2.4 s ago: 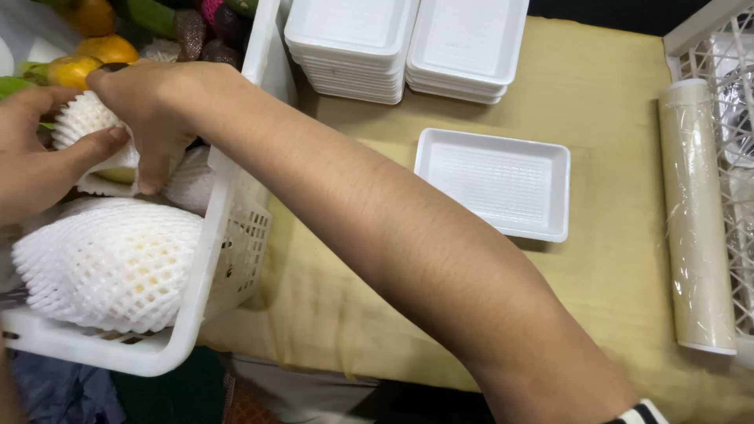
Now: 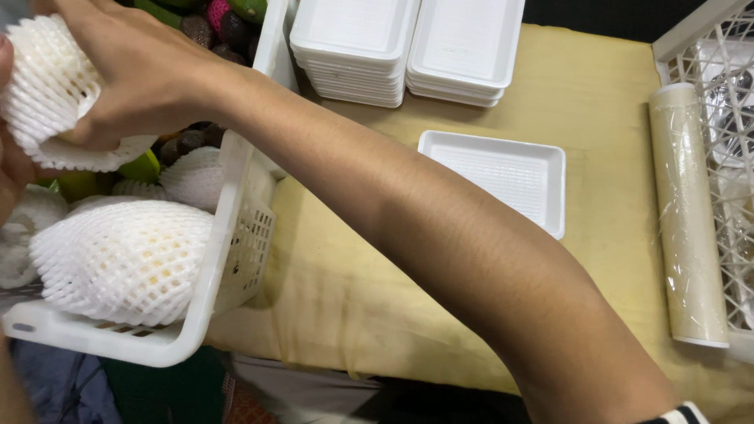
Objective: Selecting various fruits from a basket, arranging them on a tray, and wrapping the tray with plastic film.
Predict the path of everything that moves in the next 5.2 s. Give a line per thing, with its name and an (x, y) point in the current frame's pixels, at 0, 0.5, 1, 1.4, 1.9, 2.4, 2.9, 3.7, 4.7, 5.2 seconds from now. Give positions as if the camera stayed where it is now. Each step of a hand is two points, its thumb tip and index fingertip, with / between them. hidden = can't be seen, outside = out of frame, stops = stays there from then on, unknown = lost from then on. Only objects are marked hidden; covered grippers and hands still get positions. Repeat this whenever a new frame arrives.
yellow pear in white foam net: (61, 92) (60, 94) (67, 88) (56, 68) (74, 70) (89, 56) (126, 46) (265, 49) (367, 95) (401, 109)
right hand: (75, 144)/(41, 23) (91, 149)/outside (108, 128)/(60, 18) (111, 126)/(75, 35) (78, 186)/outside (67, 43)/outside (135, 73)/(133, 20) (308, 71)/(297, 8) (402, 106)/(388, 46) (438, 134)/(410, 72)

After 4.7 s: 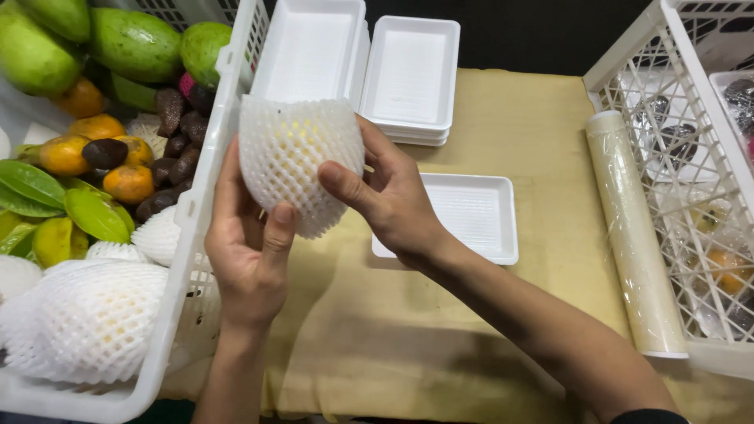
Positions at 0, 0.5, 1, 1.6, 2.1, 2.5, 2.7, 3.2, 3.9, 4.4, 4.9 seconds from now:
yellow pear in white foam net: (300, 159) (332, 168) (360, 163) (392, 158) (400, 160) (403, 164) (406, 166) (409, 168) (413, 167) stops
left hand: (284, 208)/(236, 142) (312, 201)/(287, 141) (346, 191)/(329, 138) (384, 178)/(361, 132) (390, 179)/(370, 135) (395, 188)/(373, 137) (398, 191)/(376, 137) (402, 201)/(383, 138) (403, 198)/(386, 136) (404, 204)/(390, 141) (413, 214)/(388, 139)
right hand: (325, 169)/(321, 115) (360, 189)/(342, 134) (391, 180)/(376, 131) (416, 164)/(415, 115) (422, 164)/(421, 120) (423, 172)/(424, 122) (427, 176)/(430, 124) (425, 197)/(428, 129) (427, 198)/(431, 125) (430, 205)/(430, 133) (431, 209)/(435, 131)

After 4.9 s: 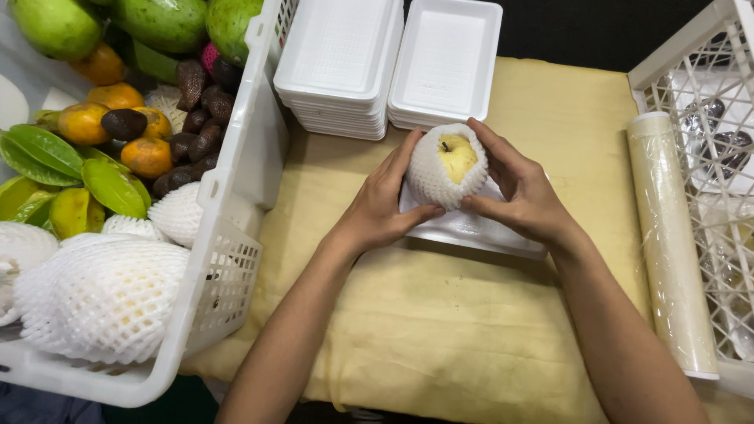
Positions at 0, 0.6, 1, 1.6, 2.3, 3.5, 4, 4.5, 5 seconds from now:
yellow pear in white foam net: (448, 166) (448, 169) (449, 172) (450, 175) (450, 179) (431, 204) stops
left hand: (440, 210)/(420, 129) (439, 210)/(420, 135) (442, 217)/(422, 137) (439, 211)/(425, 136) (446, 200)/(437, 132) (377, 281)/(361, 201) (358, 335)/(348, 256) (306, 321)/(296, 236) (203, 237)/(185, 169)
right hand: (460, 206)/(470, 124) (467, 203)/(469, 130) (468, 211)/(469, 130) (469, 213)/(469, 131) (479, 194)/(478, 127) (429, 233)/(412, 150) (406, 246)/(379, 157) (371, 245)/(331, 156) (317, 212)/(255, 116)

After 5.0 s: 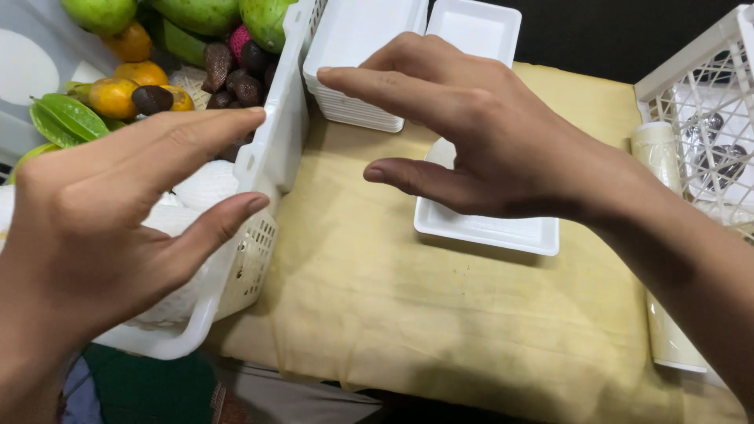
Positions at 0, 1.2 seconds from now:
left hand: (264, 182)/(256, 117) (135, 65)/(114, 22)
right hand: (366, 168)/(326, 72) (243, 114)/(180, 18)

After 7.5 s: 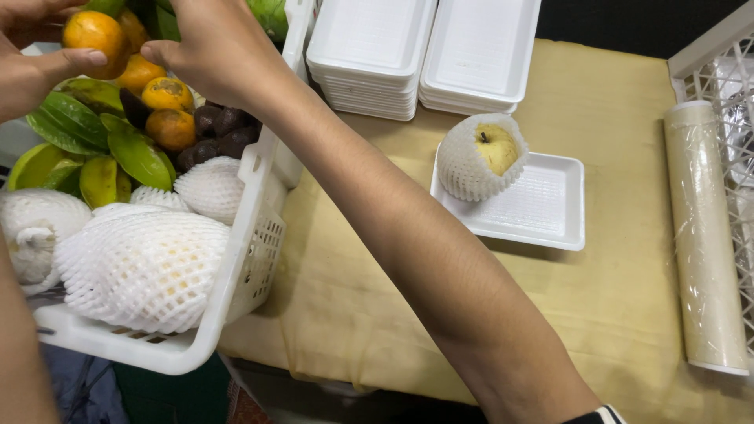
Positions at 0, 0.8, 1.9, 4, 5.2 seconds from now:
orange tangerine: (95, 45) (120, 24) (123, 5) outside (442, 62)
left hand: (106, 55)/(94, 0) (107, 23)/outside (94, 4)/outside outside (434, 100)/outside

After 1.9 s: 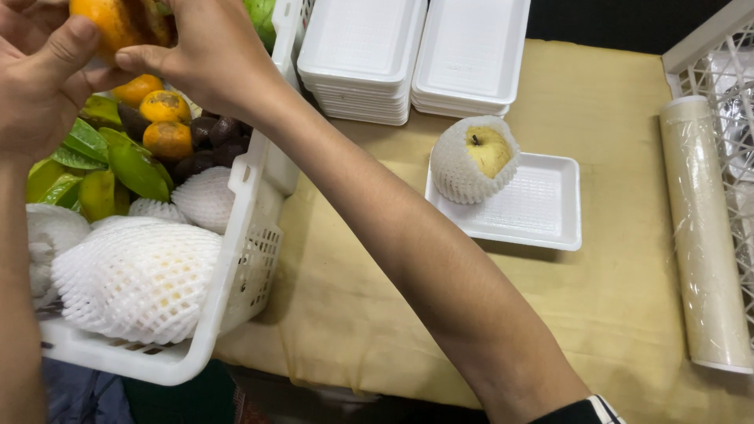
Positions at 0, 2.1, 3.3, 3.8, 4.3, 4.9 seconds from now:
orange tangerine: (115, 21) (218, 2) (421, 68) (489, 90) (545, 92) (580, 99)
left hand: (87, 22)/outside (202, 7)/outside (415, 106)/(405, 8) (474, 129)/(477, 37) (515, 133)/(542, 41) (548, 133)/(565, 55)

